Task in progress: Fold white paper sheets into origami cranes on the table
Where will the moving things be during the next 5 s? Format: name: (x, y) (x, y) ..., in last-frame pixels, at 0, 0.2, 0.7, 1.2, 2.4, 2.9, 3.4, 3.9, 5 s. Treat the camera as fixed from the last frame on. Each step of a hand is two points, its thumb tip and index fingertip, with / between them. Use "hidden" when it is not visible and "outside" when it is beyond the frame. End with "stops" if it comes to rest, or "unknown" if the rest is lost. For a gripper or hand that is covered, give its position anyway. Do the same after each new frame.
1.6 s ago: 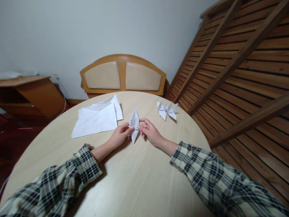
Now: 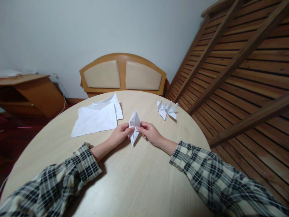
left hand: (135, 128)/(135, 131) (134, 128)/(135, 131) (132, 127)/(133, 129) (131, 123)/(135, 129) (136, 130)/(134, 127) (136, 130)/(133, 126) (133, 125)/(134, 128) (134, 125)/(133, 128) (132, 123)/(129, 129)
right hand: (136, 128)/(134, 128) (136, 127)/(133, 125) (137, 127)/(133, 125) (138, 128)/(133, 127) (135, 127)/(136, 124) (135, 126)/(139, 130) stops

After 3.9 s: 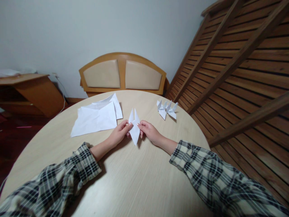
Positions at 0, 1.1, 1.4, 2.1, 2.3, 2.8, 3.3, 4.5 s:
white origami paper crane: (135, 128) (133, 124) (133, 124) (139, 135) (140, 135) (139, 138) (139, 140) (140, 141)
left hand: (133, 125)/(133, 128) (132, 123)/(129, 128) (131, 123)/(129, 129) (138, 134)/(132, 139) (137, 132)/(132, 138) (132, 125)/(133, 123) (133, 127)/(134, 126) (133, 130)/(131, 126)
right hand: (136, 124)/(140, 130) (135, 127)/(140, 130) (135, 128)/(140, 131) (136, 125)/(137, 128) (136, 125)/(137, 128) (133, 130)/(133, 133) (133, 132)/(131, 135) (133, 133)/(132, 135)

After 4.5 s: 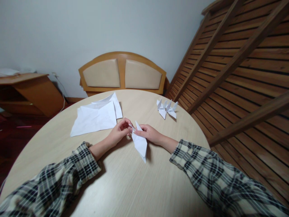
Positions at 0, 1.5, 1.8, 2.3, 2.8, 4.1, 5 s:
white origami paper crane: (140, 140) (141, 138) (140, 138) (141, 137) (141, 138) (140, 134) (135, 130)
left hand: (133, 129)/(131, 126) (133, 127)/(134, 127) (133, 127)/(132, 127) (134, 126)/(132, 128) (134, 128)/(133, 131) (133, 125)/(131, 129) (128, 120)/(126, 129)
right hand: (133, 133)/(132, 134) (135, 126)/(136, 130) (135, 126)/(135, 129) (135, 125)/(136, 129) (135, 126)/(136, 129) (137, 123)/(137, 127) (137, 123)/(139, 126)

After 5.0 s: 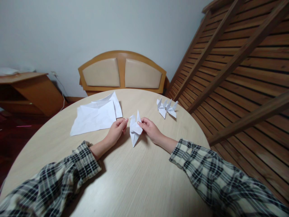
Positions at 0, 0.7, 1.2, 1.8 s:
white origami paper crane: (135, 129) (136, 125) (132, 123) (134, 126)
left hand: (128, 119)/(125, 129) (133, 125)/(131, 132) (129, 122)/(129, 126) (130, 123)/(128, 129)
right hand: (137, 123)/(138, 125) (144, 116)/(141, 122) (144, 116)/(137, 118) (140, 119)/(135, 119)

